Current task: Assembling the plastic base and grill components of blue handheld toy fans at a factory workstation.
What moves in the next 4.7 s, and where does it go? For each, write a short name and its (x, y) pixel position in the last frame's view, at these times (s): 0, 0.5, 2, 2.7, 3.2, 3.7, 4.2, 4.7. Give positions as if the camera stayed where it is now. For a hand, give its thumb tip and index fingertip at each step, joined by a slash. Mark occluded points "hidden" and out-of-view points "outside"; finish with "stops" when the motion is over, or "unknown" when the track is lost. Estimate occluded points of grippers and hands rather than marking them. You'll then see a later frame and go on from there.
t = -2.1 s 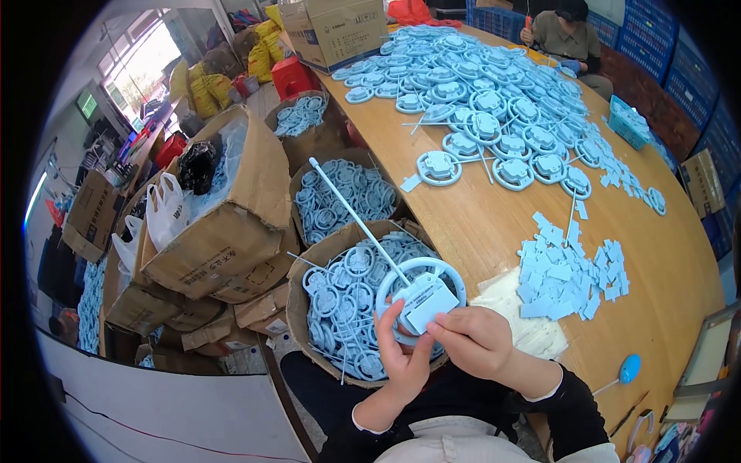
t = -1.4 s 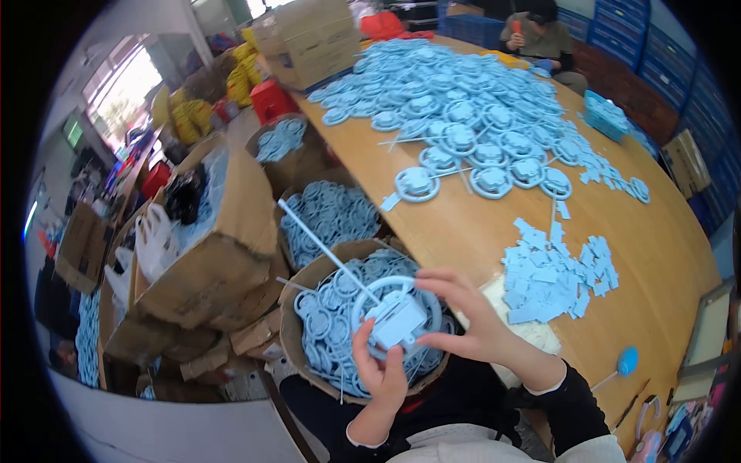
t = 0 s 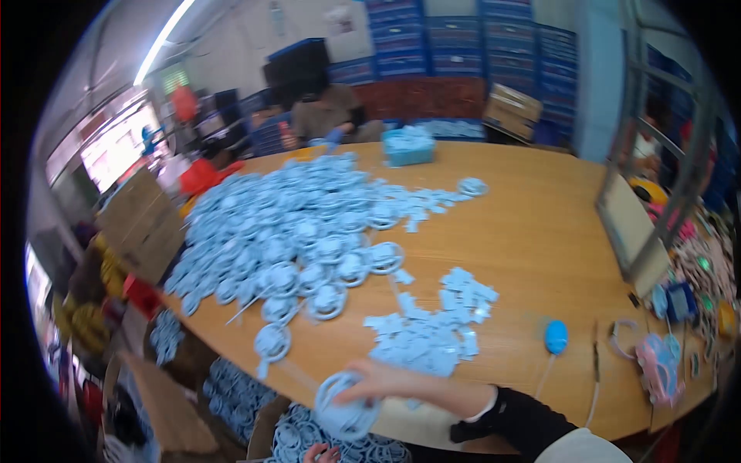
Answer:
blue steering-wheel-shaped part with antenna: (346, 405) (336, 224) hidden hidden hidden hidden hidden hidden
blue steering-wheel-shaped part: hidden hidden outside (302, 457) outside (322, 452) (337, 453) (343, 446)
small blue rectangular cover: hidden hidden (335, 365) outside outside (323, 454) (340, 454) (344, 448)
left hand: (326, 457)/(318, 448) outside outside outside/(285, 455) outside/(286, 462) (331, 462)/(308, 455) (338, 459)/(328, 451) (364, 460)/(331, 440)
right hand: (337, 398)/(341, 383) (357, 256)/(370, 244) (337, 357)/(336, 358) (312, 460)/(310, 453) (312, 462)/(302, 457) (331, 454)/(321, 441) outside/(340, 443) (344, 453)/(343, 432)

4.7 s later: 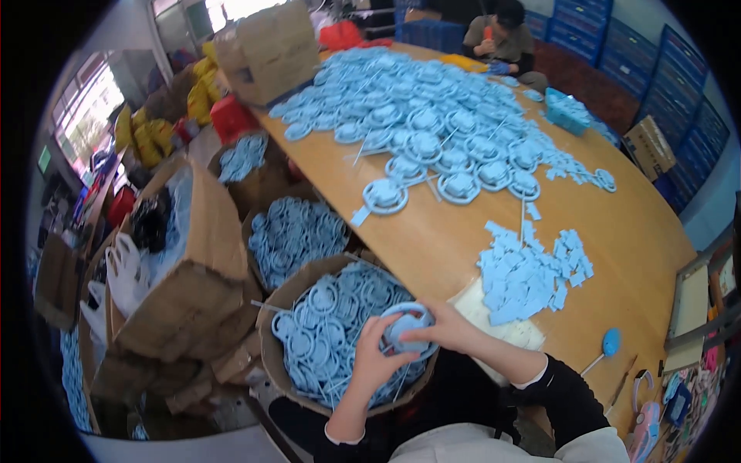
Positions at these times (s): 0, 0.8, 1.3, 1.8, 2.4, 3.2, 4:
blue steering-wheel-shaped part: (408, 331) (396, 344) (463, 191) hidden hidden hidden hidden
blue steering-wheel-shaped part with antenna: hidden hidden hidden hidden hidden (347, 358) (382, 332)
small blue rectangular cover: hidden hidden hidden hidden (520, 214) (411, 336) (409, 350)
left hand: (418, 356)/(400, 319) (394, 353)/(388, 333) (338, 355)/(334, 345) (368, 376)/(360, 365) (407, 355)/(394, 343) (353, 367)/(344, 368) (409, 364)/(373, 333)
right hand: (405, 338)/(411, 317) (402, 363)/(402, 321) (473, 187)/(471, 181) (497, 255)/(502, 237) (522, 213)/(521, 202) (419, 332)/(411, 328) (417, 349)/(408, 334)

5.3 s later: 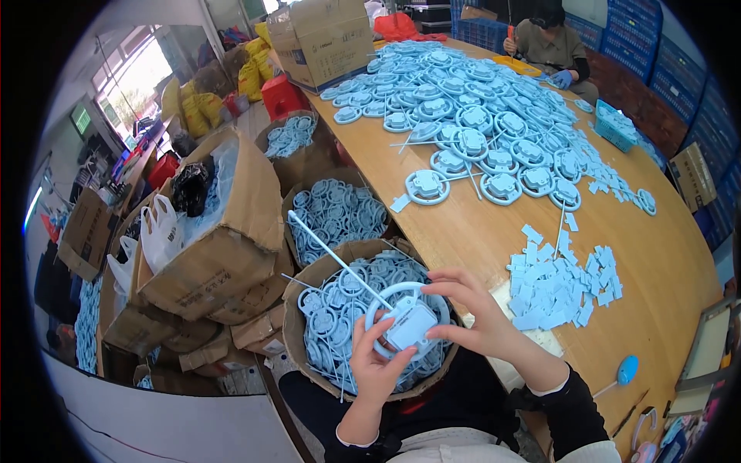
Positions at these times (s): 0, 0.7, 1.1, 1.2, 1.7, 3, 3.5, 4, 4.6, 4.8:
blue steering-wheel-shaped part with antenna: (408, 321) (485, 248) hidden hidden hidden hidden hidden hidden hidden hidden
small blue rectangular cover: (411, 326) (484, 250) hidden hidden hidden hidden hidden hidden hidden hidden
blue steering-wheel-shaped part with antenna: hidden hidden hidden hidden hidden (387, 299) (380, 307) (379, 309) stops
small blue rectangular cover: hidden hidden hidden hidden (554, 214) (403, 300) (392, 316) (387, 317) (384, 314) (381, 319)
left hand: (416, 348)/(391, 323) (402, 328)/(402, 314) (393, 348)/(387, 340) (393, 355)/(386, 341) (386, 353)/(388, 344) (402, 330)/(348, 291) (412, 332)/(364, 306) (406, 333)/(363, 309) (400, 331)/(367, 311) (391, 334)/(360, 313)
right hand: (437, 320)/(432, 289) (502, 239)/(487, 234) (524, 227)/(532, 204) (522, 243)/(532, 224) (556, 221)/(562, 222) (414, 303)/(415, 281) (410, 304)/(413, 304) (407, 307)/(408, 303) (403, 310)/(406, 302) (400, 309)/(399, 286)

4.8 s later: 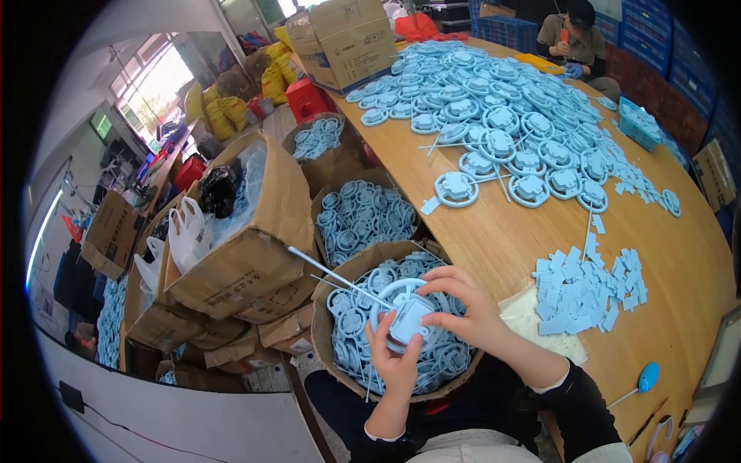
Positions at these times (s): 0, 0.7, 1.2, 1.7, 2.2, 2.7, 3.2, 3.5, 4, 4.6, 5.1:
blue steering-wheel-shaped part with antenna: (409, 315) (421, 319) (550, 122) hidden hidden hidden hidden hidden hidden hidden hidden
blue steering-wheel-shaped part with antenna: hidden hidden hidden hidden hidden (377, 323) (434, 304) (439, 311) (406, 313) (408, 320) (444, 331)
small blue rectangular cover: hidden hidden hidden hidden (592, 217) (520, 238) (459, 263) (460, 266) (430, 310) (410, 325) (443, 333)
left hand: (421, 335)/(391, 314) (421, 338)/(408, 316) (407, 337)/(408, 329) (412, 365)/(405, 354) (402, 390)/(404, 376) (379, 331)/(361, 324) (451, 333)/(421, 326) (422, 317)/(411, 292) (423, 336)/(365, 310) (425, 341)/(373, 319) (441, 348)/(425, 313)
right hand: (431, 311)/(431, 288) (426, 327)/(439, 306) (579, 117)/(578, 124) (564, 259)/(575, 248) (592, 224)/(591, 217) (526, 251)/(513, 225) (461, 290)/(457, 259) (462, 292)/(460, 266) (440, 319)/(441, 302) (430, 335)/(430, 323) (449, 335)/(459, 311)

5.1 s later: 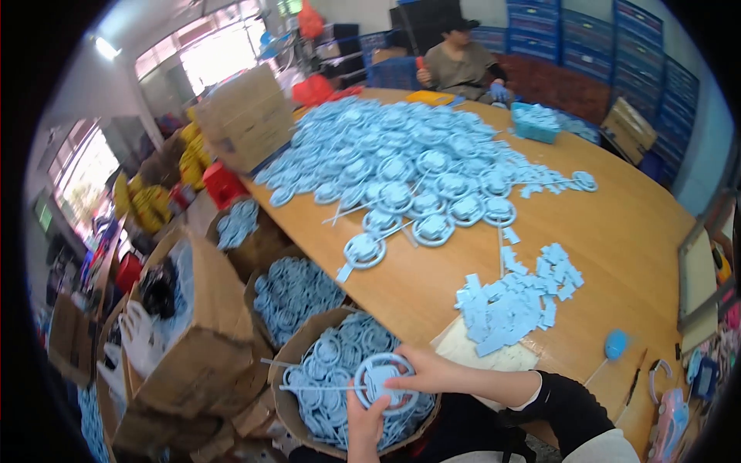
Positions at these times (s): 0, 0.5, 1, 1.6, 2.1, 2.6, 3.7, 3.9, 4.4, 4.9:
blue steering-wheel-shaped part with antenna: (386, 383) (440, 128) hidden hidden hidden hidden hidden hidden hidden hidden
blue steering-wheel-shaped part with antenna: hidden hidden hidden hidden (388, 376) (358, 372) (399, 380) (394, 381) stops
small blue rectangular cover: hidden hidden hidden (498, 248) (498, 254) (429, 353) (404, 387) (406, 382) (402, 383) (399, 383)
left hand: (388, 398)/(365, 372) (389, 404)/(382, 389) (375, 419)/(365, 407) (390, 403)/(374, 395) (401, 385)/(376, 380) (342, 383)/(336, 368) (424, 398)/(386, 380) (422, 399)/(382, 381) stops
right hand: (389, 386)/(394, 362) (463, 130)/(467, 141) (482, 301)/(488, 286) (502, 243)/(503, 243) (508, 253)/(510, 240) (434, 347)/(430, 334) (408, 379)/(402, 368) stops

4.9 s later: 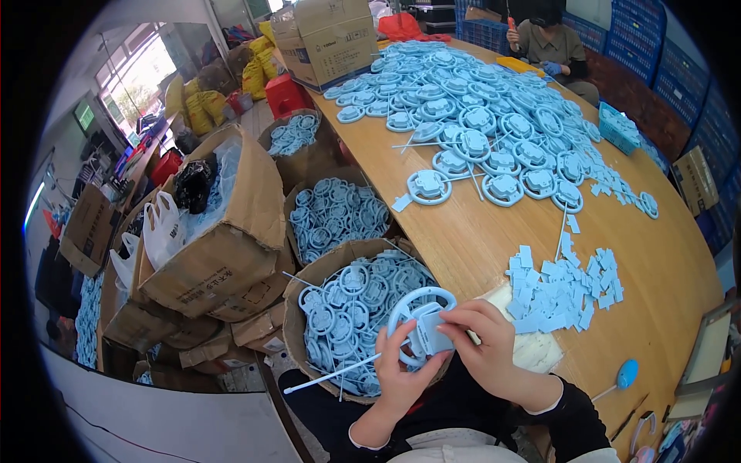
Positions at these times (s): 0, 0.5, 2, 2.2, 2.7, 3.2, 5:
small blue rectangular cover: (437, 332) (416, 326) hidden hidden hidden hidden hidden
blue steering-wheel-shaped part with antenna: hidden hidden hidden hidden (375, 333) (383, 335) (404, 317)
small blue rectangular cover: hidden hidden (583, 245) (578, 235) (538, 245) (475, 277) (418, 321)
left hand: (445, 352)/(413, 323) (432, 345)/(394, 321) (390, 367)/(388, 360) (388, 368)/(386, 363) (361, 336)/(353, 323) (366, 343)/(364, 333) (427, 347)/(393, 319)
right hand: (447, 328)/(447, 314) (441, 334)/(440, 305) (580, 250)/(584, 240) (578, 233)/(578, 224) (539, 235)/(542, 225) (485, 263)/(484, 254) (430, 315)/(427, 303)

